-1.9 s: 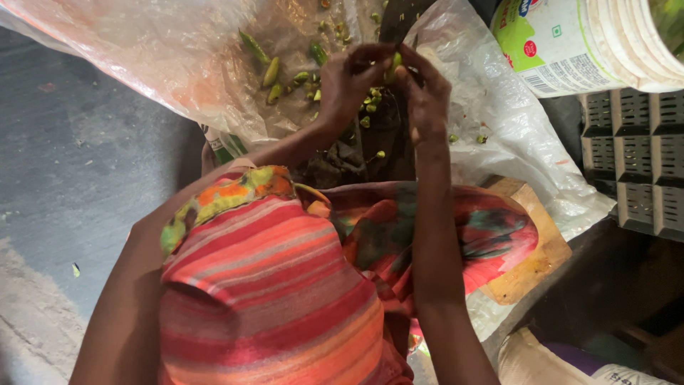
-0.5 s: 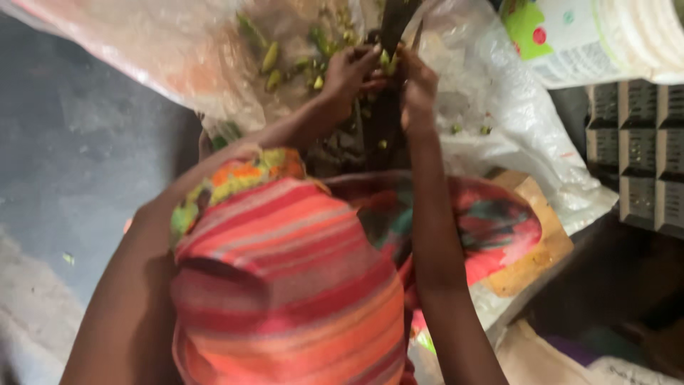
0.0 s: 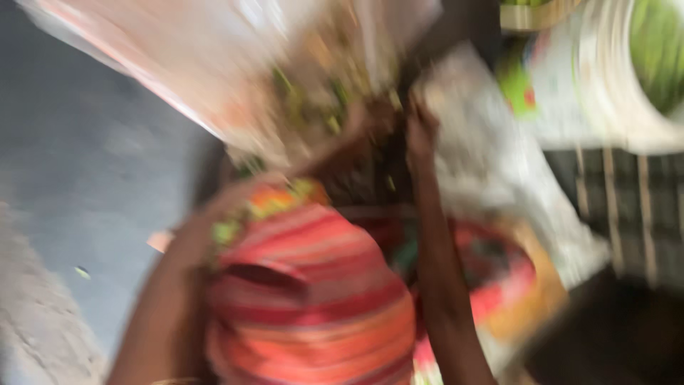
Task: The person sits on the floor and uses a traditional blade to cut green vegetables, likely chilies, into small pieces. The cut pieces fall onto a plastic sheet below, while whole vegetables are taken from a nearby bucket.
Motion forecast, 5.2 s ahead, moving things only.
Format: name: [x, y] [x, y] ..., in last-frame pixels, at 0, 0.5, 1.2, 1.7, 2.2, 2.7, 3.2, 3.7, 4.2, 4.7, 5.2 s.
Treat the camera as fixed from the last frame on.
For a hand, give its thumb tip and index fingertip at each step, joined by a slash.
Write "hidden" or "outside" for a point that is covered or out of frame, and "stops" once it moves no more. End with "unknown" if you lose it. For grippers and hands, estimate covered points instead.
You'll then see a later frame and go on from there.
small green ivy gourd: [394, 102] hidden hidden hidden hidden [413, 120] [396, 122] [402, 118] [409, 114] [417, 109] [404, 116]
left hand: [394, 109]/[393, 102] [403, 132]/[401, 123] [403, 131]/[405, 129] [407, 136]/[404, 128] [408, 131]/[408, 120] [412, 121]/[411, 108] [392, 118]/[394, 111] [388, 110]/[400, 112] [387, 113]/[396, 104] [408, 110]/[410, 102] [399, 107]/[401, 103]
right hand: [414, 106]/[413, 95] [409, 133]/[403, 133] [409, 137]/[405, 128] [414, 144]/[414, 130] [423, 133]/[420, 122] [421, 123]/[420, 109] [412, 114]/[410, 106] [441, 128]/[420, 128] [405, 133]/[413, 131] [419, 115]/[422, 98] [413, 106]/[410, 101]

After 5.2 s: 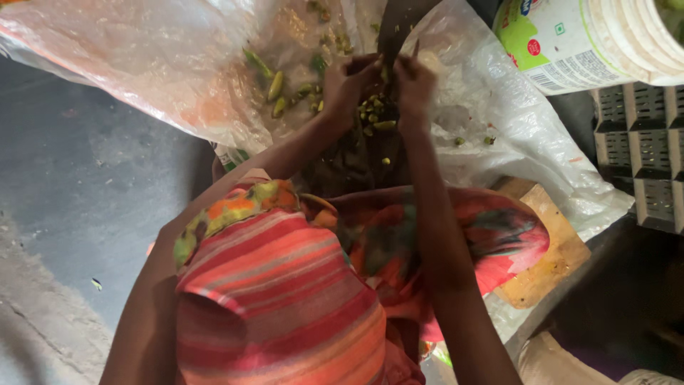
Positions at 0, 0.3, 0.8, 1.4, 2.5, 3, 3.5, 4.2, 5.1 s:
small green ivy gourd: [385, 73] [398, 86] hidden hidden hidden hidden hidden hidden hidden
pale green ivy gourd: [276, 84] [276, 84] [276, 84] [276, 84] [276, 84] [401, 140] hidden hidden hidden
plump green ivy gourd: hidden hidden hidden hidden hidden hidden hidden outside [412, 64]
left hand: [377, 63]/[380, 58] [393, 79]/[395, 79] [285, 32]/[288, 26] [302, 79]/[290, 70] [383, 78]/[381, 64] [368, 90]/[370, 77] [349, 102]/[353, 95] [350, 101]/[354, 95] [379, 62]/[380, 48]
right hand: [393, 59]/[390, 54] [426, 75]/[415, 72] [386, 126]/[396, 112] outside [403, 102]/[402, 102] [401, 137]/[411, 130] [666, 4]/outside outside [419, 72]/[419, 52]

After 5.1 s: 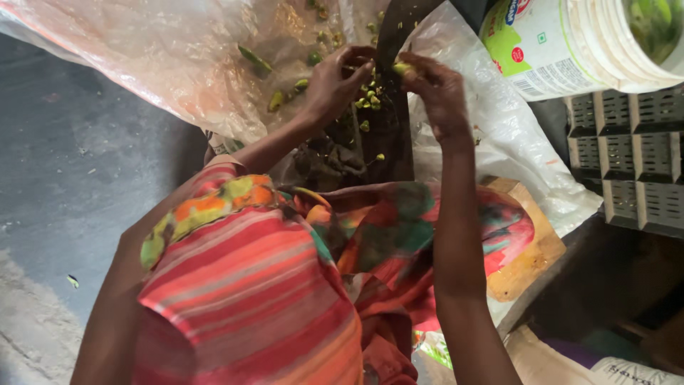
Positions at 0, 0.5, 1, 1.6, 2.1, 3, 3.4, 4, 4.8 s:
plump green ivy gourd: [403, 70] [394, 59] [401, 70] [404, 64] [385, 75] [384, 59] [382, 68] [376, 67] [382, 70]
right hand: [410, 78]/[410, 58] [392, 64]/[392, 52] [403, 76]/[410, 52] [394, 71]/[403, 46] [387, 83]/[388, 61] [382, 65]/[377, 54] [396, 66]/[388, 58] [386, 63]/[378, 60] [380, 78]/[386, 55]

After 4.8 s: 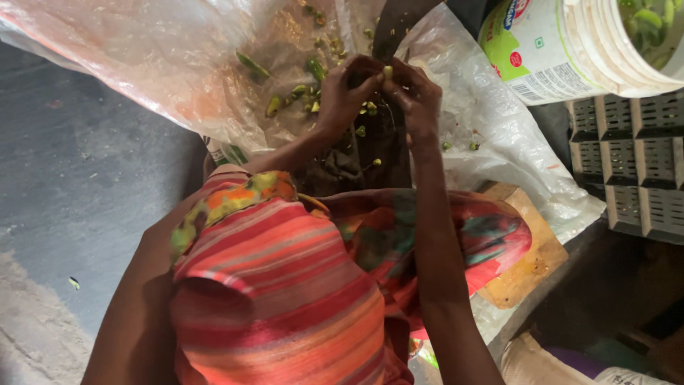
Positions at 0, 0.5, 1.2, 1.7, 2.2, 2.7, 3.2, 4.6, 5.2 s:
plump green ivy gourd: [388, 74] [392, 54] [387, 93] [392, 82] [397, 70] [400, 48] [375, 81] hidden hidden
long green ivy gourd: [252, 65] [252, 65] [252, 65] [252, 65] [252, 65] [252, 65] [252, 65] [392, 110] [401, 74]
left hand: [379, 74]/[378, 65] [379, 56]/[381, 49] [375, 83]/[378, 85] [355, 70]/[357, 60] [376, 73]/[378, 61] [391, 56]/[390, 50] [369, 73]/[371, 74] [379, 110]/[376, 83] [383, 71]/[384, 64]
right hand: [386, 81]/[391, 60] [400, 56]/[397, 41] [404, 82]/[388, 78] [365, 102]/[367, 88] [394, 78]/[402, 57] [409, 55]/[407, 39] [387, 76]/[381, 68] [395, 116]/[398, 94] [416, 74]/[411, 62]

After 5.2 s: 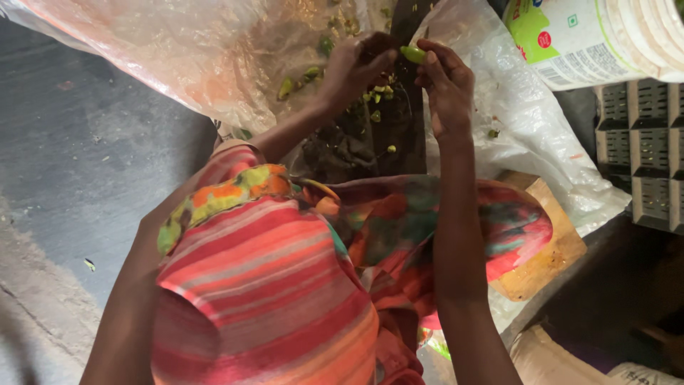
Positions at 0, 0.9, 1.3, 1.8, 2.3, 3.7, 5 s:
long green ivy gourd: [414, 55] [394, 39] [402, 39] [401, 33] [403, 31] [408, 42] [391, 47]
left hand: [393, 52]/[394, 44] [379, 30]/[379, 21] [386, 34]/[389, 25] [387, 31]/[390, 27] [389, 33]/[392, 29] [384, 56]/[383, 47] [380, 41]/[384, 32]
right hand: [430, 55]/[424, 41] [394, 55]/[405, 31] [406, 44]/[404, 25] [409, 38]/[405, 18] [414, 38]/[411, 20] [411, 53]/[425, 22] [402, 48]/[396, 32]

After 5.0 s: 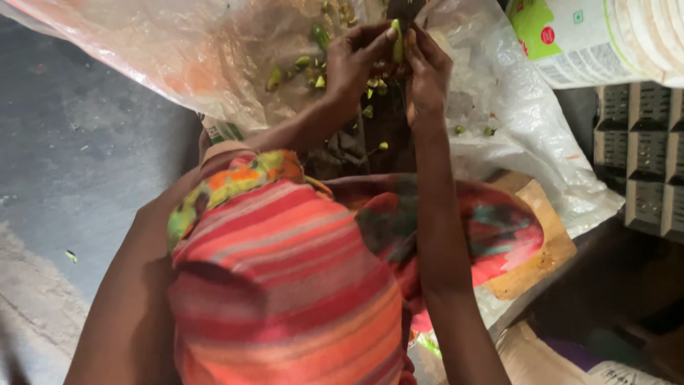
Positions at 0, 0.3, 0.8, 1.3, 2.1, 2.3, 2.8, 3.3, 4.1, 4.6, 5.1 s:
long green ivy gourd: [397, 41] [388, 55] [405, 44] [392, 54] [373, 70] [394, 56] [413, 35] [410, 28] [410, 29] [385, 53] [388, 40]
left hand: [384, 34]/[388, 25] [378, 50]/[380, 43] [396, 44]/[397, 32] [392, 36]/[394, 24] [356, 38]/[376, 23] [365, 44]/[372, 12] [393, 48]/[396, 34] [397, 29]/[402, 21] [400, 34]/[402, 20] [378, 40]/[379, 37] [381, 27]/[379, 22]
right hand: [406, 42]/[400, 25] [400, 46]/[391, 36] [406, 51]/[414, 30] [415, 39]/[414, 23] [386, 68]/[390, 62] [395, 65]/[403, 48] [417, 44]/[430, 17] [419, 23]/[418, 2] [417, 38]/[420, 16] [395, 38]/[392, 27] [404, 30]/[400, 22]

